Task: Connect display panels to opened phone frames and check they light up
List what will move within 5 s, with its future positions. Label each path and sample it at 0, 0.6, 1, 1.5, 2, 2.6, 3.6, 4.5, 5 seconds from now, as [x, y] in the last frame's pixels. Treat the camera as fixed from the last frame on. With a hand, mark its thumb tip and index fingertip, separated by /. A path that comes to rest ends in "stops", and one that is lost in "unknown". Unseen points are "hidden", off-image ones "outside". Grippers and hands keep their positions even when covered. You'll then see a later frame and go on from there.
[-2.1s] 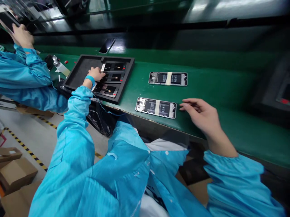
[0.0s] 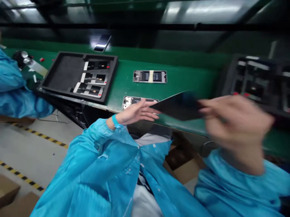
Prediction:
opened phone frame with taped battery: [140, 102] [140, 102] [140, 102] [140, 102] [138, 105] [138, 105] [139, 105] [145, 106] [140, 105]
black display panel: [179, 106] [148, 134] [167, 106] [167, 106] [167, 106] [167, 106] [167, 107] [164, 108] [165, 108]
left hand: [146, 98]/[157, 105] [150, 113]/[154, 112] [135, 97]/[135, 96] [134, 96]/[133, 97] [128, 108]/[130, 99] [128, 108]/[133, 104] [126, 109]/[131, 101] [134, 113]/[142, 93] [132, 114]/[134, 98]
right hand: [185, 114]/[174, 110] [162, 126]/[157, 126] [171, 100]/[169, 101] [135, 102]/[133, 99] [136, 104]/[135, 103] [136, 104]/[135, 103] [141, 107]/[139, 98] [156, 118]/[152, 98] [160, 117]/[158, 98]

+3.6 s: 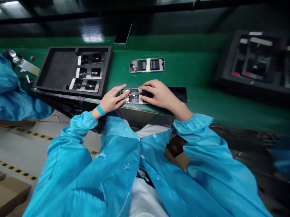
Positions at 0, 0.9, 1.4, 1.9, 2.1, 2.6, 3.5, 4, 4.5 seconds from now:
opened phone frame with taped battery: [138, 96] [148, 95] [145, 93] [143, 93] [142, 94] [142, 95] [143, 95] [142, 93] [141, 93]
left hand: [125, 102]/[130, 93] [134, 105]/[140, 84] [131, 106]/[132, 89] [126, 107]/[129, 98] [126, 107]/[129, 97] [132, 107]/[136, 87] [133, 106]/[136, 89] [127, 106]/[129, 96] [125, 107]/[129, 98]
right hand: [140, 98]/[138, 89] [156, 107]/[151, 88] [160, 107]/[157, 87] [160, 106]/[156, 90] [160, 105]/[155, 90] [159, 106]/[156, 88] [159, 106]/[157, 87] [160, 106]/[158, 89] [160, 105]/[158, 90]

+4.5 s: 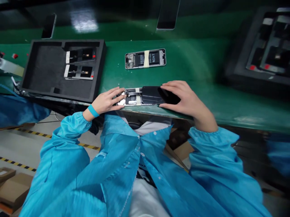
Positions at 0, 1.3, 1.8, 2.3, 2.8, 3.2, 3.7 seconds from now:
left hand: [122, 107]/[125, 97] [132, 106]/[136, 87] [134, 106]/[138, 88] [131, 105]/[136, 87] [131, 105]/[134, 88] [130, 106]/[131, 89] [128, 103]/[135, 89]
right hand: [159, 105]/[157, 88] [158, 105]/[156, 88] [159, 104]/[157, 87] [160, 105]/[160, 91] [173, 108]/[185, 80] [173, 107]/[183, 82] [173, 107]/[182, 82]

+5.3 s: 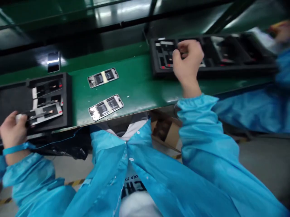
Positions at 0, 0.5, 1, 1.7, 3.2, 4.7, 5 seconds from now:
black display panel: [42, 114] [51, 118] stops
black display panel: hidden [193, 53] [163, 53] [127, 99] [129, 98] [129, 98] [125, 97]
left hand: [33, 114]/[25, 109] [45, 118]/[47, 115] [75, 112]/[77, 105] [106, 109]/[103, 103] [99, 118]/[102, 111] [103, 120]/[98, 103] [108, 117]/[106, 103]
right hand: [171, 55]/[175, 49] [181, 50]/[198, 60] [181, 48]/[170, 56] [128, 91]/[132, 94] [106, 109]/[102, 111] [105, 109]/[100, 107] [122, 107]/[114, 93]

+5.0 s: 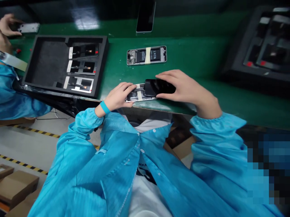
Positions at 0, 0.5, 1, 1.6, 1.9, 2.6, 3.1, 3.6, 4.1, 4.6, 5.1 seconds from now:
black display panel: [162, 87] [162, 88] [165, 89] [165, 89] [166, 88] [161, 88] [151, 82] [71, 78] [77, 81] [78, 83] [78, 84]
black display panel: hidden outside outside outside outside outside outside outside outside outside [144, 110]
left hand: [132, 103]/[137, 86] [131, 102]/[135, 85] [132, 102]/[135, 85] [130, 101]/[135, 86] [130, 101]/[134, 89] [132, 87]/[128, 91] [131, 83]/[134, 70] [64, 76]/[58, 65] [78, 83]/[76, 78] [81, 80]/[79, 79] [137, 88]/[152, 92]
right hand: [156, 97]/[152, 77] [155, 104]/[153, 85] [178, 103]/[186, 80] [177, 103]/[188, 76] [177, 102]/[190, 75] [164, 96]/[161, 85] [163, 80]/[159, 86] outside outside outside [166, 93]/[156, 94]

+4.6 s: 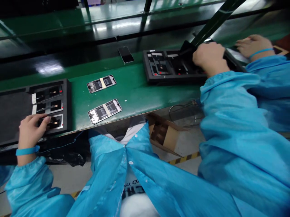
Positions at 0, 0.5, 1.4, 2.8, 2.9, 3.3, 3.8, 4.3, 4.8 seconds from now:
black display panel: [189, 52] [109, 124] [120, 102] [123, 101] [123, 101] [123, 102] [123, 101] stops
left hand: [51, 119]/[48, 119] [102, 110]/[116, 108] [99, 109]/[99, 105] [98, 120]/[100, 114] [99, 120]/[100, 114] [102, 124]/[99, 110] [104, 119]/[105, 103] [105, 119]/[104, 105] [104, 119]/[103, 106]
right hand: [190, 48]/[201, 55] [117, 107]/[115, 109] [103, 111]/[101, 108] [104, 113]/[103, 113] [104, 112]/[103, 113] [110, 108]/[105, 102] [124, 105]/[121, 95] [125, 110]/[123, 101] [136, 104]/[141, 89]

